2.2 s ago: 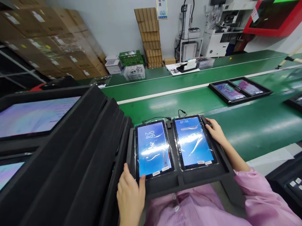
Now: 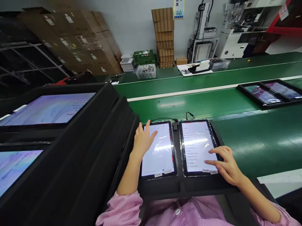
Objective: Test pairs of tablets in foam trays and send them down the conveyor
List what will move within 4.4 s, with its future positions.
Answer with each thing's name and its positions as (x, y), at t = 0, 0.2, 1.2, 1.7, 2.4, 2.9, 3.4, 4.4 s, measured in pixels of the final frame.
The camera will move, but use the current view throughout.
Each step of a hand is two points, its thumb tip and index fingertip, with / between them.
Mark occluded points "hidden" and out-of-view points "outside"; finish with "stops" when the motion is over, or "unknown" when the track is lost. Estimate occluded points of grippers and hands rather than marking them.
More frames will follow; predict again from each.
left hand: (154, 130)/(147, 121) (148, 131)/(140, 124) (141, 158)/(142, 147) (141, 157)/(138, 144) (142, 159)/(140, 145) (142, 157)/(143, 148) (150, 159)/(148, 147) (154, 154)/(139, 139)
right hand: (216, 164)/(204, 162) (213, 166)/(202, 167) (224, 162)/(211, 161) (212, 168)/(202, 170) (222, 163)/(210, 163) (228, 157)/(213, 156) (217, 159)/(206, 160) (222, 155)/(210, 152)

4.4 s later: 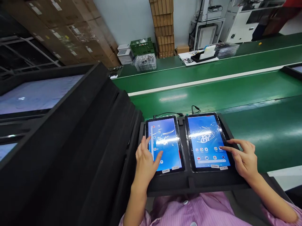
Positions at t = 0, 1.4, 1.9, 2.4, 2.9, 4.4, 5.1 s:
left hand: (160, 150)/(144, 136) (158, 150)/(145, 137) (157, 150)/(141, 137) (157, 151)/(142, 138) (163, 151)/(153, 137) (149, 153)/(147, 140) (149, 150)/(149, 141)
right hand: (233, 150)/(219, 147) (230, 165)/(222, 158) (231, 160)/(221, 151) (224, 157)/(214, 149) (224, 157)/(214, 148) (227, 154)/(215, 147) (223, 154)/(214, 148)

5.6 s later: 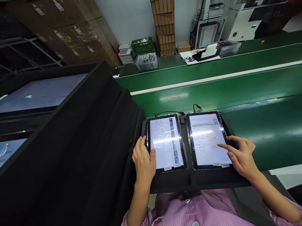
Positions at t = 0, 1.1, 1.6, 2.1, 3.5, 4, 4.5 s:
left hand: (152, 149)/(144, 136) (152, 148)/(152, 142) (155, 149)/(157, 148) (157, 151)/(158, 144) (163, 135)/(156, 128) (159, 134)/(148, 125) (153, 144)/(155, 137)
right hand: (229, 151)/(219, 145) (228, 150)/(218, 144) (227, 149)/(222, 151) (216, 157)/(215, 151) unknown

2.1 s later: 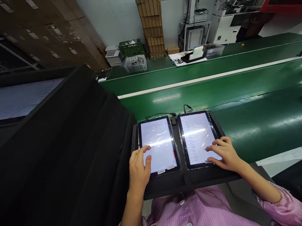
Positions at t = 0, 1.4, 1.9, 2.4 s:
left hand: (149, 155)/(150, 148) (154, 138)/(147, 131) (150, 138)/(138, 129) (143, 149)/(145, 141)

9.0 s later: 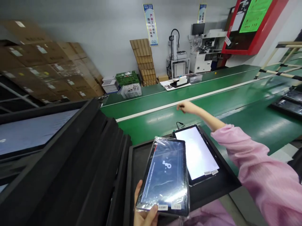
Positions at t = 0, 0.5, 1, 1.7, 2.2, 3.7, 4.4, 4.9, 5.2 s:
black foam tray: (188, 173) (188, 173) (188, 173) (187, 168) (183, 170) (198, 108) stops
film-covered tablet: (165, 176) (159, 178) (154, 180) (155, 178) (155, 179) (184, 112) stops
film-covered tablet: (197, 153) (197, 153) (197, 153) (196, 150) (201, 159) (205, 106) stops
short black adapter cable: (179, 124) (180, 120) (213, 113) (217, 127) (220, 137) (220, 137) (220, 137) (220, 137) (223, 138)
short black USB cable: (181, 106) (179, 118) (221, 128) (233, 133) stops
black foam tray: hidden hidden hidden hidden hidden (182, 171) (178, 165) stops
film-covered tablet: hidden hidden hidden hidden hidden (161, 177) (163, 176) (159, 176) (155, 175)
film-covered tablet: hidden hidden hidden hidden hidden (198, 160) (198, 160) (195, 156) (195, 155)
right hand: (179, 110)/(177, 111) (173, 119)/(175, 120) (212, 116)/(216, 121) (201, 123)/(196, 119) (189, 124)/(187, 133) (204, 140)/(198, 137) (186, 137)/(186, 137) (184, 136)/(185, 133) (208, 132)/(209, 130)

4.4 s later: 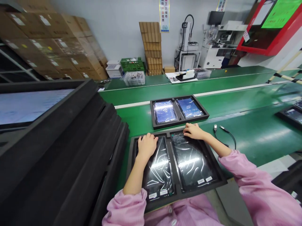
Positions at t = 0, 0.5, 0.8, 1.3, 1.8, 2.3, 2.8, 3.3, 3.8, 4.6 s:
short black adapter cable: (218, 137) (218, 137) (222, 140) (214, 128) (181, 118) (179, 122) (179, 123) (180, 120) stops
short black USB cable: (232, 136) (232, 136) (232, 136) (232, 136) (232, 136) (232, 136) (232, 136) (234, 138) (230, 129) (128, 122)
film-covered tablet: (156, 167) (152, 167) (148, 165) (151, 158) (151, 158) (151, 158) (151, 158) (151, 158) (152, 157) (156, 158)
film-covered tablet: (193, 158) (190, 153) (190, 152) (190, 152) (190, 152) (190, 153) (189, 153) (190, 152) (191, 156) (191, 156)
left hand: (155, 137)/(154, 139) (152, 134)/(152, 137) (152, 127)/(152, 135) (166, 137)/(164, 135) (180, 178)/(181, 160) (180, 176)/(180, 160) (182, 174)/(181, 160) (185, 175)/(182, 160) (141, 177)/(134, 166) (146, 187)/(132, 166)
right hand: (184, 134)/(184, 134) (182, 132)/(184, 129) (207, 131)/(208, 130) (208, 133)/(211, 134) (172, 127)/(177, 126) (173, 126)/(177, 127) (189, 127)/(191, 126) (229, 151)/(237, 158) (231, 132)/(230, 138) (140, 133)/(142, 129)

